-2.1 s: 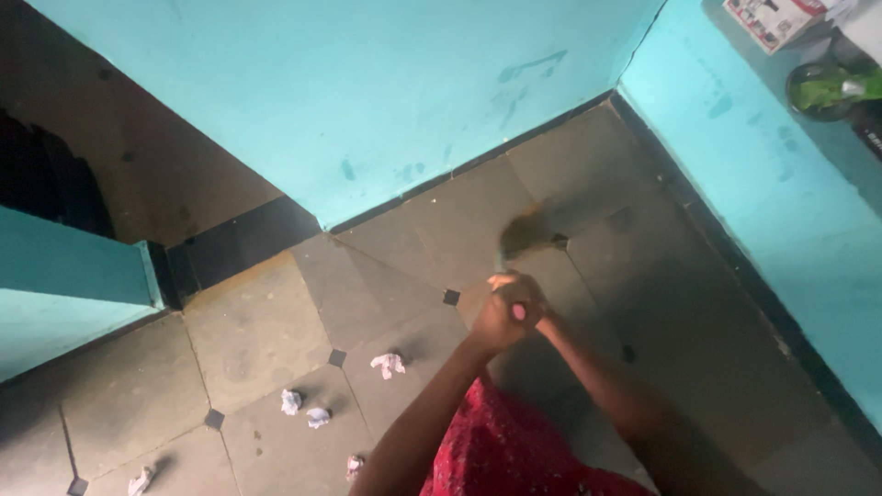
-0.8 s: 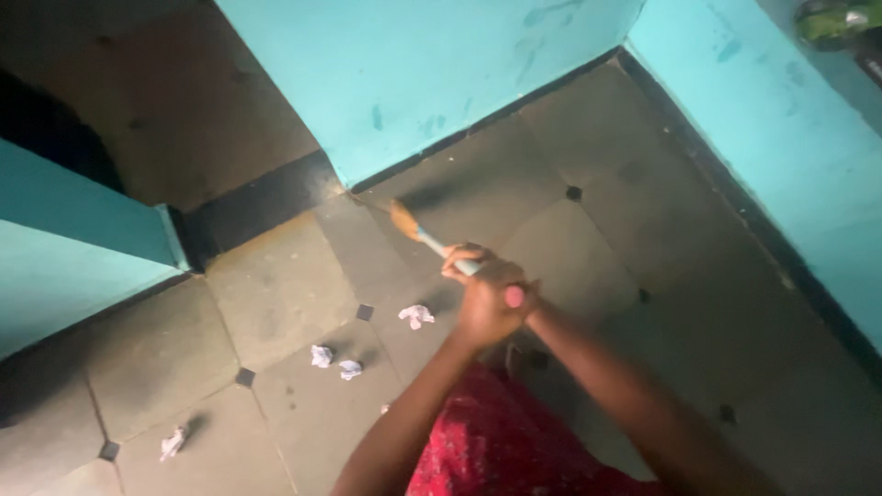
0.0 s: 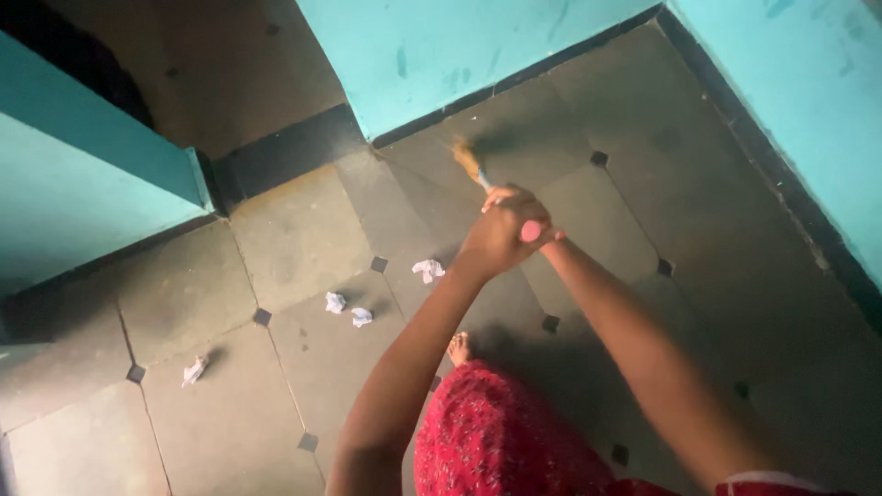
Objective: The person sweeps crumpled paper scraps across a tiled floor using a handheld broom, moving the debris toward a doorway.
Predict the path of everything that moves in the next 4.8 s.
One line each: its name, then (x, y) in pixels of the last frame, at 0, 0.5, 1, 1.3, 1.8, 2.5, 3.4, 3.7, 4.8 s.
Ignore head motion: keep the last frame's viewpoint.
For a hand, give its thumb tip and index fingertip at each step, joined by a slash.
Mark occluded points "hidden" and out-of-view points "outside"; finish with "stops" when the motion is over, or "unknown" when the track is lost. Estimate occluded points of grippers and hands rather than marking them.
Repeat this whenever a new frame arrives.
grass broom with pink-tipped handle: (488, 187) (516, 279) (453, 310) (400, 284) (389, 336) (385, 313) (363, 292) (302, 325) (399, 374)
large pink crumpled paper: (429, 270) (429, 270) (429, 270) (429, 270) (429, 270) (429, 270) (429, 270) (311, 236) (275, 259)
left hand: (556, 236)/(545, 224) (505, 302)/(506, 288) (453, 356)/(451, 343) (416, 366)/(412, 354) (383, 385)/(380, 379) (399, 385)/(397, 371) (371, 369)/(374, 356) (359, 376)/(358, 362) (447, 483)/(450, 471)
right hand: (511, 214)/(497, 208) (487, 287)/(487, 276) (430, 330)/(431, 322) (391, 309)/(395, 305) (370, 347)/(377, 343) (376, 354)/(385, 337) (351, 328)/(365, 317) (320, 344)/(329, 338) (408, 416)/(407, 402)

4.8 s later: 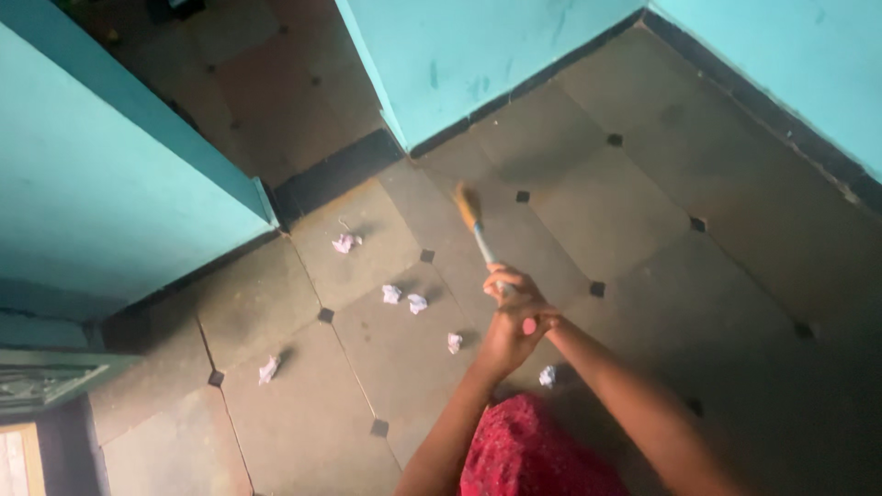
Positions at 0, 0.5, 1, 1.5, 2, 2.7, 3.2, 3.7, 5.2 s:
grass broom with pink-tipped handle: (487, 252) (538, 317) (520, 275) (479, 376) (390, 320) (400, 334) (415, 316) (347, 350) (344, 158)
white crumpled paper: (416, 303) (416, 303) (416, 303) (416, 303) (416, 303) (402, 280) (319, 241) stops
small pinkish crumpled paper: (453, 342) (453, 342) (453, 342) (453, 342) hidden hidden hidden (370, 346) (389, 323)
bluish-white crumpled paper: (547, 376) (547, 376) (547, 376) (513, 379) hidden hidden (390, 294) stops
left hand: (552, 323)/(552, 310) (536, 336)/(541, 328) (506, 323)/(503, 308) (438, 404)/(444, 381) (383, 390)/(385, 380) (384, 371)/(384, 355) (383, 375)/(380, 349) (356, 372)/(352, 391) (393, 175)/(384, 152)
right hand: (500, 304)/(496, 294) (499, 321)/(500, 318) (496, 298)/(502, 292) (427, 385)/(433, 377) (382, 349)/(385, 345) (375, 353)/(378, 351) (409, 333)/(401, 322) (356, 376)/(353, 366) (365, 192)/(365, 187)

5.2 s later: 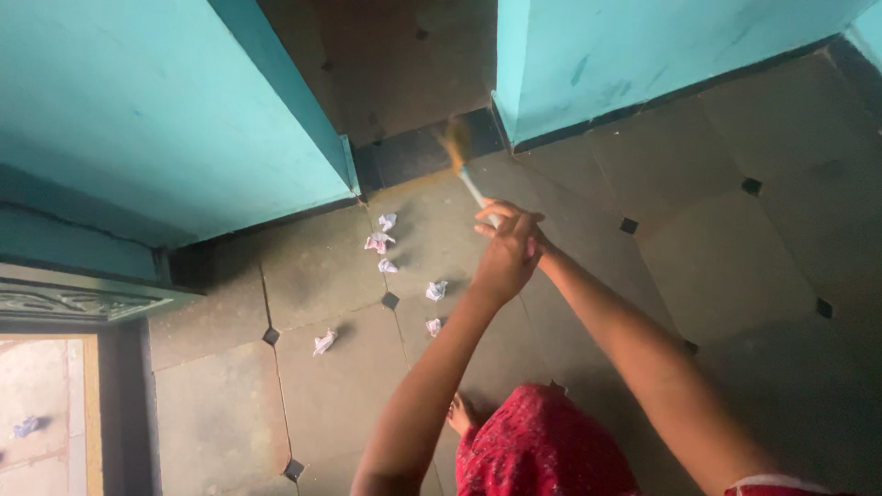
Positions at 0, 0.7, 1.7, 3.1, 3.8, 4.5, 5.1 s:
grass broom with pink-tipped handle: (478, 196) (416, 177) (435, 74) (445, 62) (388, 98) (391, 130) (366, 105)
left hand: (540, 249)/(538, 220) (470, 208)/(473, 190) (486, 84)/(481, 66) (512, 83)/(517, 67) (426, 108)/(420, 100) (324, 137)/(325, 124) (308, 125)/(310, 122)
right hand: (482, 230)/(481, 221) (431, 212)/(435, 210) (453, 108)/(448, 105) (480, 99)/(477, 107) (402, 133)/(397, 135) (386, 174)/(375, 145) (361, 147)/(353, 127)

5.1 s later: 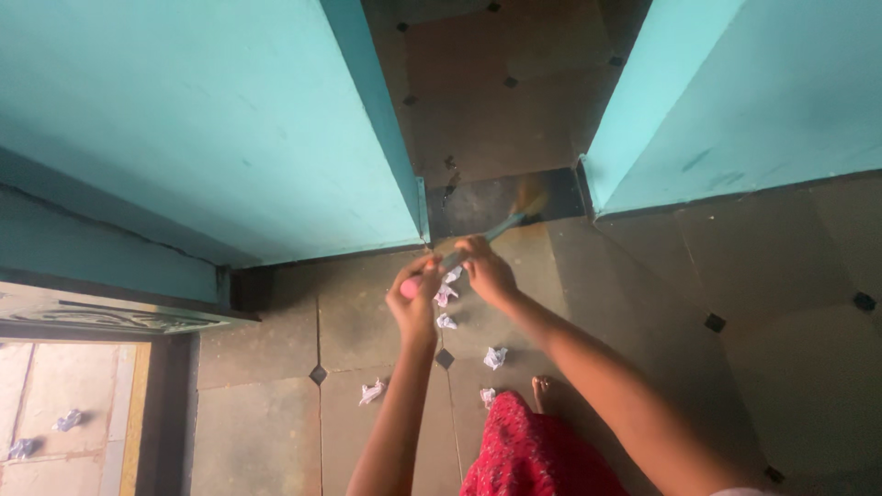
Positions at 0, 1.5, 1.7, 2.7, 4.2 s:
grass broom with pink-tipped handle: (485, 237) (451, 296) (419, 342) (437, 381) (524, 465)
large pink crumpled paper: (445, 295) (445, 295) (445, 295) (428, 326) (390, 333)
white crumpled paper: (453, 274) (453, 274) (444, 281) (399, 312) (379, 319)
left hand: (432, 267)/(432, 260) (424, 345)/(429, 340) (413, 390)/(415, 384) (433, 451)/(431, 441) outside
right hand: (463, 266)/(459, 246) (432, 338)/(437, 331) (410, 384)/(415, 377) (430, 426)/(429, 413) (498, 454)/(498, 451)

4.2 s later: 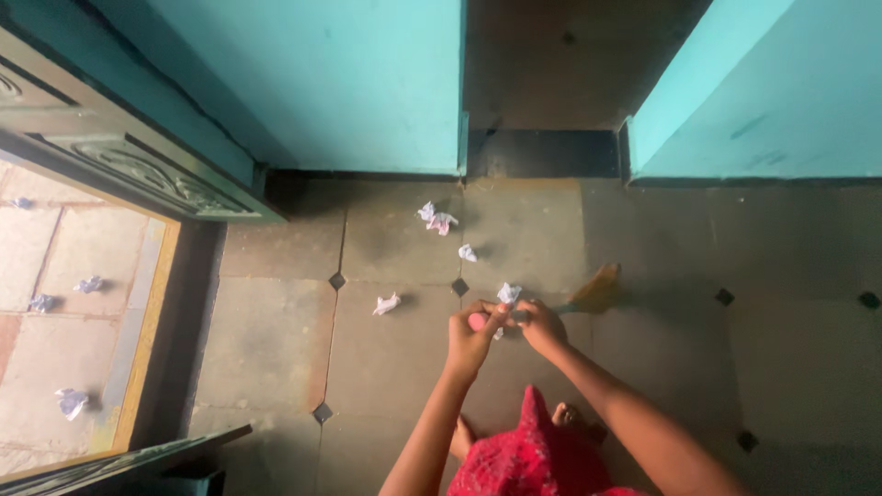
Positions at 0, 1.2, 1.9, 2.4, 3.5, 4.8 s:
grass broom with pink-tipped handle: (549, 309) (444, 258) (430, 303) (396, 345) (454, 415) (418, 391)
bluish-white crumpled paper: (509, 292) (509, 292) (509, 292) (417, 289) (332, 214) (332, 214)
left hand: (503, 306)/(507, 314) (451, 310)/(445, 310) (393, 373)/(389, 382) (390, 406)/(385, 407) (453, 466)/(445, 485) (359, 441)/(362, 453)
right hand: (519, 317)/(519, 314) (448, 290)/(448, 282) (437, 316)/(425, 311) (388, 370)/(391, 361) (442, 428)/(440, 418) (425, 391)/(413, 387)

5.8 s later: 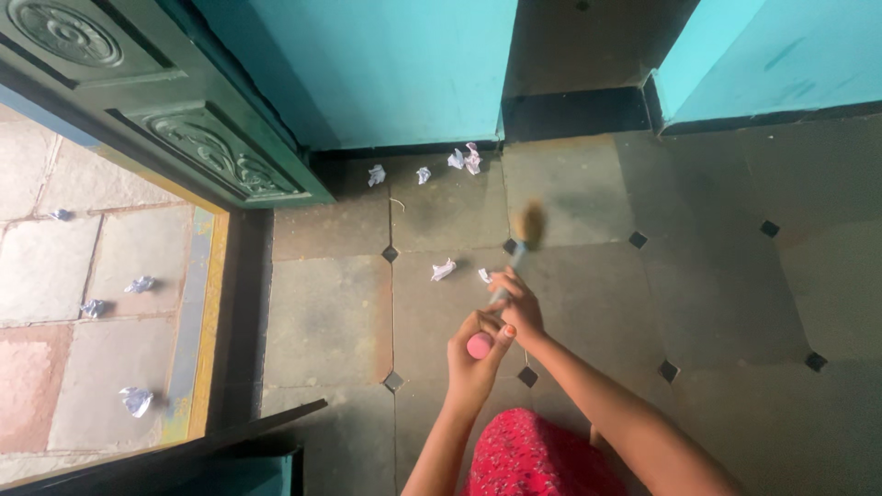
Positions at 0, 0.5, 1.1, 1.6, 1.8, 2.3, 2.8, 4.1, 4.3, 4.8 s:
grass broom with pink-tipped handle: (511, 269) (477, 296) (549, 318) (478, 293) (520, 296) (603, 327) (697, 325) (537, 339) (493, 308) (525, 351)
small pinkish crumpled paper: (484, 276) (463, 273) (445, 259) stops
left hand: (512, 327)/(500, 341) (532, 369)/(510, 372) (509, 342)/(499, 355) (496, 362)/(475, 380) (504, 350)/(491, 372) (628, 361)/(610, 370) (725, 384)/(707, 370) (574, 398)/(562, 394) (549, 391)/(530, 380) (481, 375)/(486, 366)
right hand: (498, 296)/(495, 285) (475, 325)/(473, 316) (519, 328)/(518, 328) (460, 325)/(465, 323) (499, 321)/(498, 320) (560, 335)/(565, 332) (641, 338)/(651, 327) (519, 365)/(522, 360) (489, 343)/(486, 321) (486, 344)/(489, 332)

